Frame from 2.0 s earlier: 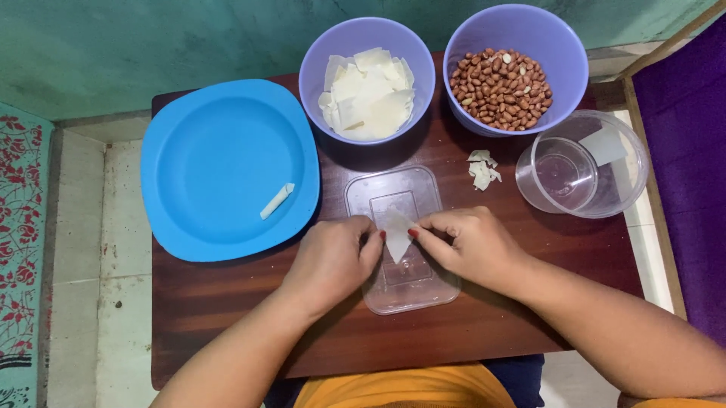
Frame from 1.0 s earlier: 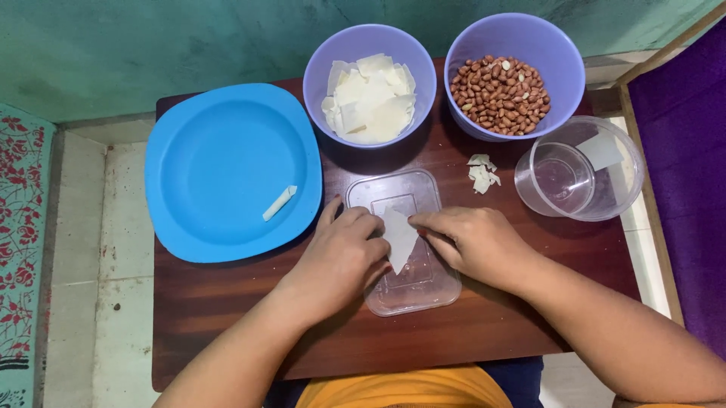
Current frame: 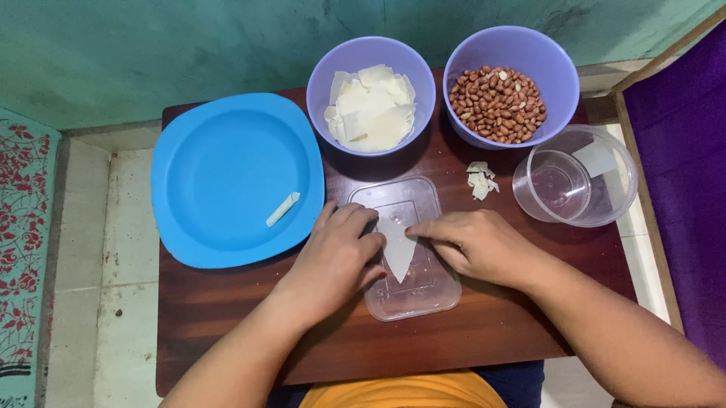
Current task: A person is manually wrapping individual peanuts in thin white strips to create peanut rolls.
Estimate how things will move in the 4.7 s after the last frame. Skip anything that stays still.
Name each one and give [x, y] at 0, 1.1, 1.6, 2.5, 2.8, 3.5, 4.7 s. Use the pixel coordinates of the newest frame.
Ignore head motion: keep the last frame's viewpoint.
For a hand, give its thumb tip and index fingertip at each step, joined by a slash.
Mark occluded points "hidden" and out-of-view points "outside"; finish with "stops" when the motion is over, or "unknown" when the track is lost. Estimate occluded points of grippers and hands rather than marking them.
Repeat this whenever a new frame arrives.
left hand: [380, 269]/[381, 243] [408, 291]/[409, 266] [401, 285]/[394, 267] [403, 277]/[394, 262] [401, 277]/[396, 262] [396, 277]/[393, 256] [395, 267]/[393, 263]
right hand: [435, 239]/[411, 234] [553, 82]/[548, 71] [514, 92]/[518, 100] [487, 101]/[488, 104] [485, 90]/[483, 88] [414, 268]/[412, 265] [408, 269]/[410, 268]

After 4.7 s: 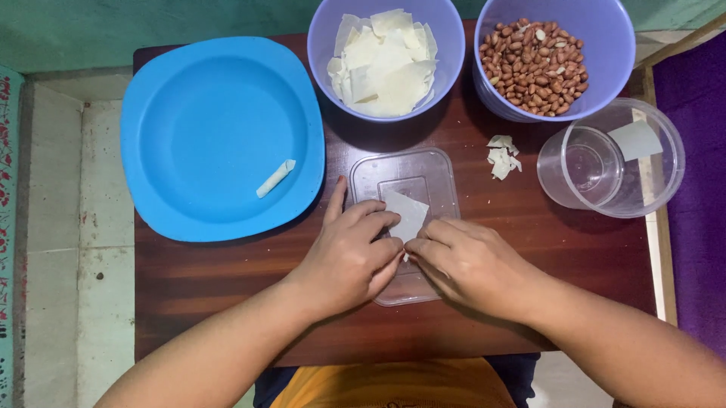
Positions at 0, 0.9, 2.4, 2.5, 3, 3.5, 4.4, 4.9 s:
right hand: [416, 255]/[418, 253] [416, 254]/[416, 250] [416, 250]/[420, 249] [417, 249]/[419, 248] [426, 244]/[419, 240] [430, 238]/[419, 235] [430, 234]/[415, 226] [433, 239]/[426, 235]

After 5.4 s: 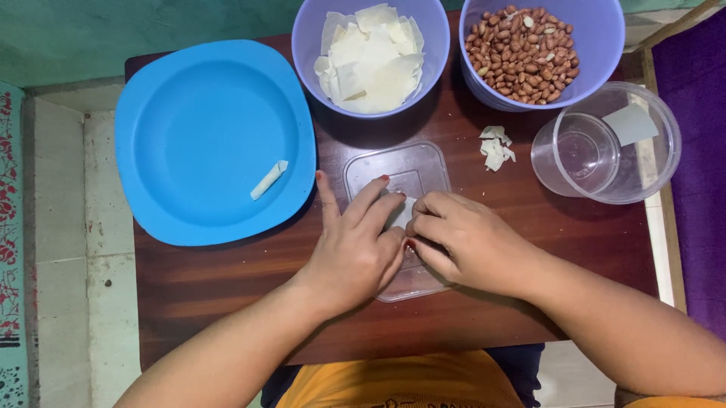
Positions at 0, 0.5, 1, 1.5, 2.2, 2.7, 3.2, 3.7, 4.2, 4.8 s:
left hand: [406, 235]/[400, 234] [403, 240]/[400, 236] [405, 238]/[401, 229] [404, 233]/[401, 227] [404, 233]/[402, 229] [403, 227]/[402, 219] [405, 228]/[404, 222] [408, 227]/[405, 223] [403, 220]/[402, 217] [403, 220]/[400, 216]
right hand: [416, 242]/[417, 235] [420, 235]/[413, 231] [432, 225]/[421, 225] [418, 235]/[423, 225] [415, 231]/[422, 226] [429, 216]/[416, 212] [418, 230]/[425, 223] [417, 227]/[426, 224] [416, 226]/[427, 222] [413, 222]/[421, 219]

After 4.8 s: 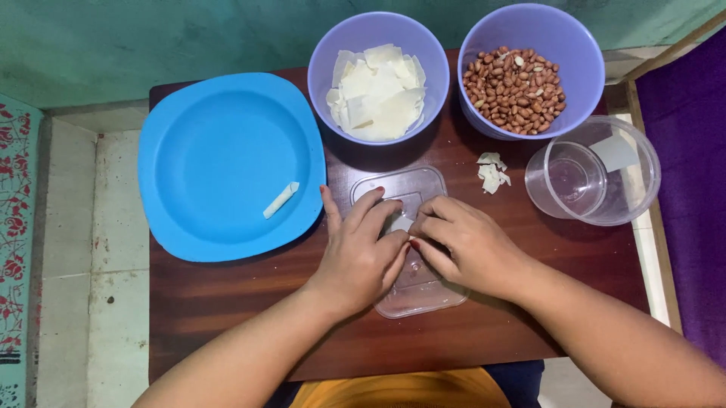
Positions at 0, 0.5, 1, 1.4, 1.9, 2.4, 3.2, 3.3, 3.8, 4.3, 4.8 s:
thin white pastry wrapper: [402, 227] [401, 225] [407, 228] [408, 228] [416, 232] [409, 209] [417, 214] [419, 216] [421, 224] [427, 233] [424, 231]
left hand: [406, 239]/[404, 235] [405, 233]/[402, 230] [405, 232]/[401, 228] [405, 233]/[402, 224] [404, 237]/[403, 233] [396, 213]/[404, 214] [409, 226]/[413, 229] [409, 227]/[415, 229] [397, 222]/[401, 209] [416, 251]/[421, 239] [412, 254]/[425, 253]
right hand: [415, 241]/[424, 238] [415, 237]/[418, 230] [417, 235]/[415, 225] [416, 232]/[416, 224] [441, 220]/[426, 201] [402, 254]/[403, 176] [407, 234]/[403, 218] [407, 235]/[403, 221] [408, 237]/[410, 221] [403, 248]/[408, 232] [409, 246]/[413, 233]

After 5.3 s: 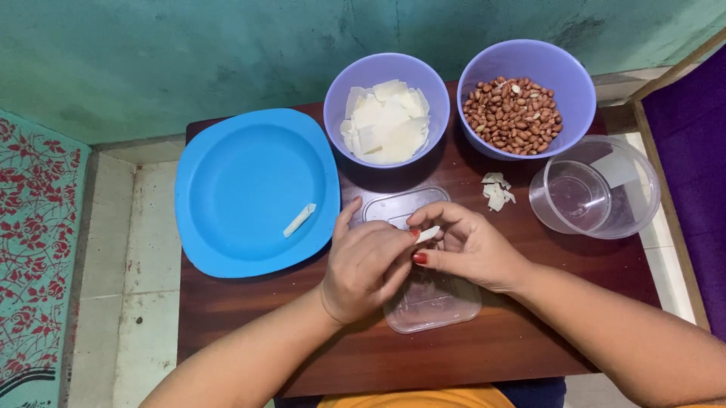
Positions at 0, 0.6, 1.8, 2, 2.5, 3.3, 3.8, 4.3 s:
thin white pastry wrapper: [425, 236] [408, 237] [410, 296] [407, 303] [402, 291] [408, 248] [284, 197] [295, 209]
left hand: [413, 248]/[418, 234] [406, 241]/[386, 199] [408, 293]/[399, 185] [407, 299]/[408, 189] [406, 284]/[416, 196] [407, 259]/[411, 250] [280, 203]/[283, 199] [287, 211]/[291, 208]
right hand: [412, 259]/[409, 225] [414, 247]/[409, 230] [417, 279]/[391, 265] [416, 283]/[398, 279] [412, 271]/[403, 276] [415, 251]/[404, 248] [412, 240]/[400, 236] [411, 238]/[403, 235]

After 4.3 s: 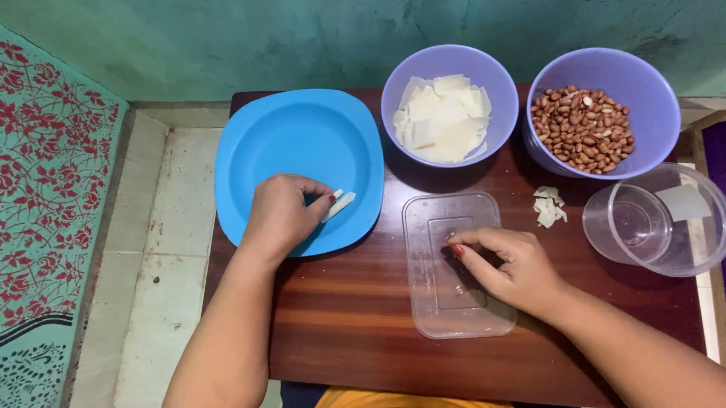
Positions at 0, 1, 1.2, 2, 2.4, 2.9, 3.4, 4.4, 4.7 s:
thin white pastry wrapper: [335, 196] [336, 199] [337, 198] [322, 183] [321, 189] [326, 180] [334, 190] [336, 199] [336, 200]
left hand: [327, 197]/[331, 195] [328, 195]/[334, 196] [328, 197]/[333, 197] [307, 184]/[311, 187] [310, 189]/[314, 192] [315, 192]/[321, 185] [321, 198]/[327, 192] stops

